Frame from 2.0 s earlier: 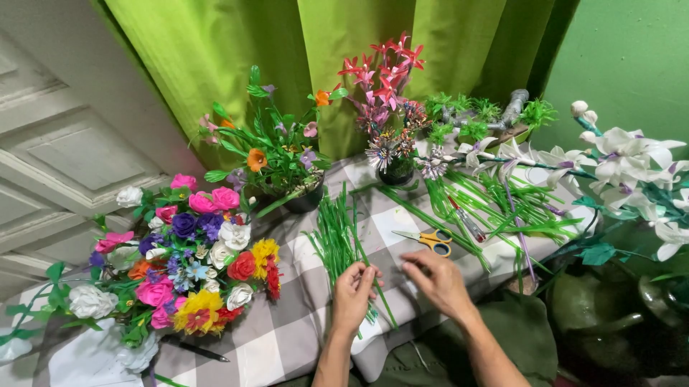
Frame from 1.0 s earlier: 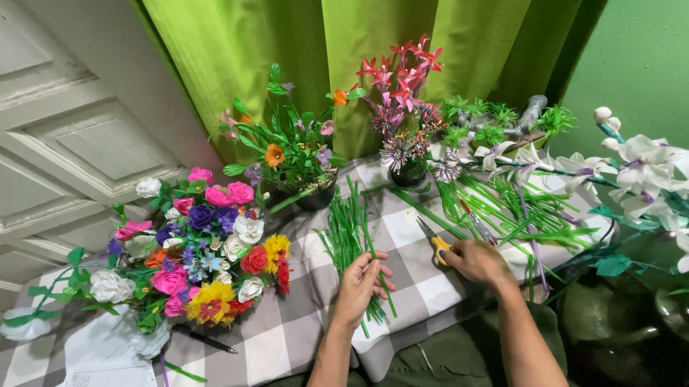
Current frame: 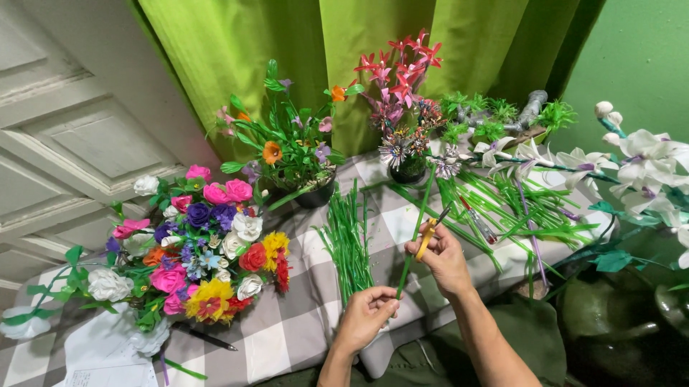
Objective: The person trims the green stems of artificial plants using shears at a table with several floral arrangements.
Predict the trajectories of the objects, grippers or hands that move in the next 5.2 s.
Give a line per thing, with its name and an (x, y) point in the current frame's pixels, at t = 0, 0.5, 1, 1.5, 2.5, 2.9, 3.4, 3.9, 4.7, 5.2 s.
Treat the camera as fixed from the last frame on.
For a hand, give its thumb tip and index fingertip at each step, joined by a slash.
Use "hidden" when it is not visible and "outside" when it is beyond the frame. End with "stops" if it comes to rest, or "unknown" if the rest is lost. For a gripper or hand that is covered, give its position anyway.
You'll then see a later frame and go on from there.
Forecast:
yellow-handled scissors: (431, 231) (416, 294) (410, 307) (410, 306) (409, 313) (408, 313) (407, 313) (407, 311) (410, 308) (411, 307)
long green plastic stem strip: (416, 233) (385, 212) (391, 205) (394, 208) (383, 216) (379, 217) (372, 214) (368, 214) (367, 220) (365, 223)
left hand: (398, 303)/(402, 296) (391, 286)/(387, 270) (393, 284)/(387, 276) (393, 286)/(388, 280) (389, 260)/(391, 250) (386, 257)/(384, 254) stops
right hand: (409, 247)/(419, 233) (405, 311)/(413, 303) (407, 328)/(418, 323) (406, 328)/(423, 323) (403, 331)/(428, 322) (401, 331)/(428, 324) (401, 329)/(426, 327) (402, 328)/(425, 328) stops

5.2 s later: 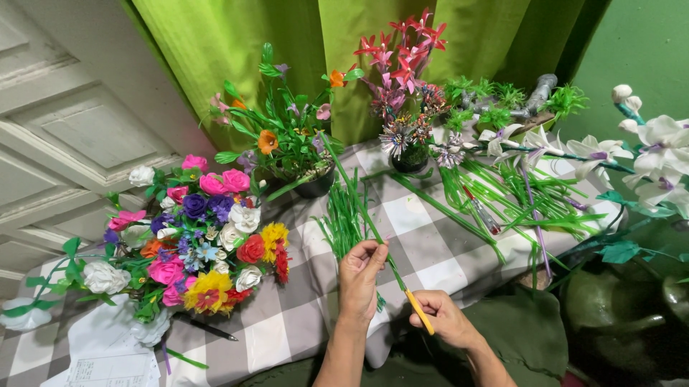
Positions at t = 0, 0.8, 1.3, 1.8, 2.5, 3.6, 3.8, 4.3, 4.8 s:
long green plastic stem strip: (365, 215) (363, 219) (359, 223) (361, 220) (367, 210) (399, 215) (400, 215) (397, 214) (388, 226)
left hand: (386, 248)/(383, 246) (388, 252)/(384, 251) (385, 251)/(383, 251) (386, 251)/(385, 248) (384, 252)/(382, 241) (399, 274)/(393, 259) (399, 274)/(393, 260) (401, 273)/(393, 259) (392, 246)/(389, 235)
right hand: (407, 316)/(430, 317) (408, 319)/(431, 318) (407, 318)/(430, 318) (406, 317)/(430, 319) (419, 325)/(433, 327) (409, 309)/(428, 308) (409, 310)/(429, 310) (409, 307)/(433, 309) (410, 318)/(438, 314)

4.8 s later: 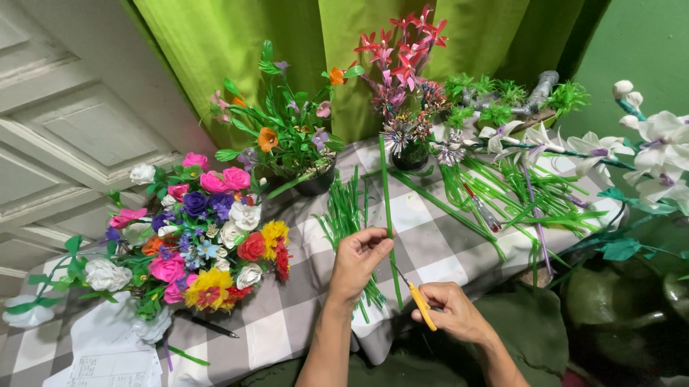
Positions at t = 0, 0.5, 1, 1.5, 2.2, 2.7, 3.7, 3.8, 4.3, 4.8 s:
long green plastic stem strip: (389, 223) (385, 225) (383, 225) (381, 227) (380, 230) (383, 233) (380, 241) stops
left hand: (393, 244)/(390, 232) (391, 243)/(389, 235) (391, 244)/(387, 236) (389, 243)/(385, 237) (391, 243)/(386, 238) (392, 246)/(388, 241) (390, 250)/(384, 247) stops

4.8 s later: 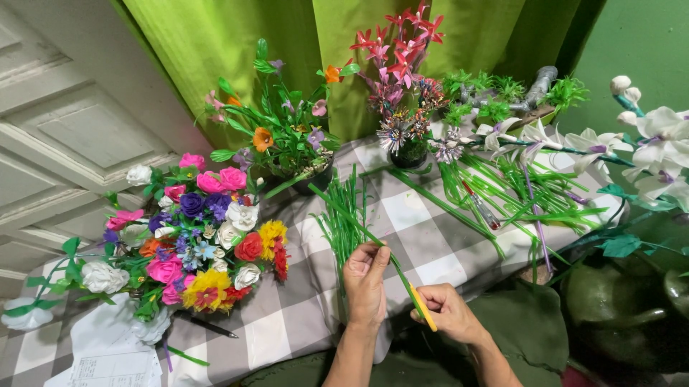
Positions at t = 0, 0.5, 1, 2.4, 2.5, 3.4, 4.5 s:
long green plastic stem strip: (379, 242) (380, 242) (383, 240) (400, 243) (400, 243) (399, 242) (390, 255)
left hand: (388, 250)/(382, 244) (387, 249)/(383, 246) (391, 253)/(391, 242) (403, 266)/(396, 258) (404, 266)/(396, 258) (404, 267)/(397, 259) (389, 239)/(384, 235)

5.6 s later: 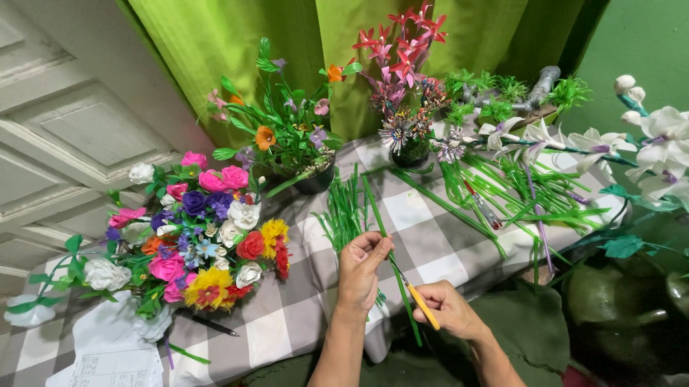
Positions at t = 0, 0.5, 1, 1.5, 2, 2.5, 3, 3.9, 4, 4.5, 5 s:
left hand: (391, 241)/(386, 240) (386, 240)/(383, 241) (386, 242)/(382, 244) (387, 243)/(382, 244) (384, 244)/(381, 245) (383, 245)/(381, 245) (384, 245)/(383, 244) (389, 251)/(387, 241) (384, 248)/(383, 237) (394, 259)/(387, 247) (403, 265)/(394, 253)
right hand: (410, 313)/(434, 311) (411, 315)/(432, 312) (420, 314)/(431, 315) (411, 314)/(433, 313) (407, 315)/(430, 314) (404, 315)/(429, 314) (404, 313)/(429, 313) (415, 316)/(420, 322) (418, 319)/(410, 328) (416, 307)/(428, 304) (414, 305)/(425, 303)

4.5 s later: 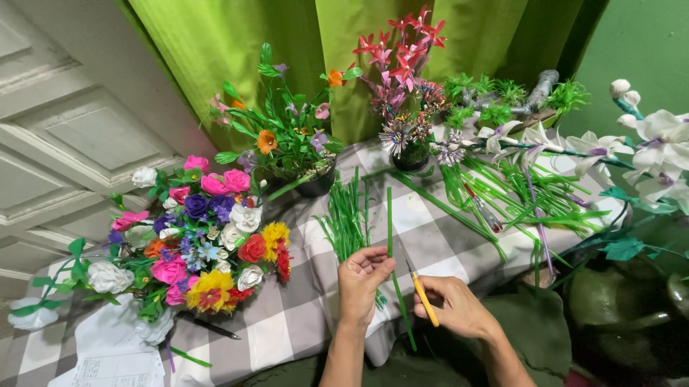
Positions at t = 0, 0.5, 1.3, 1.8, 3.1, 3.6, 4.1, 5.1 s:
long green plastic stem strip: (393, 270) (400, 273) (399, 272) (401, 277) (399, 285) stops
left hand: (395, 262)/(387, 249) (403, 268)/(395, 256) (402, 268)/(395, 257) (393, 258)/(390, 249) (388, 243)/(385, 240) (388, 245)/(383, 242) stops

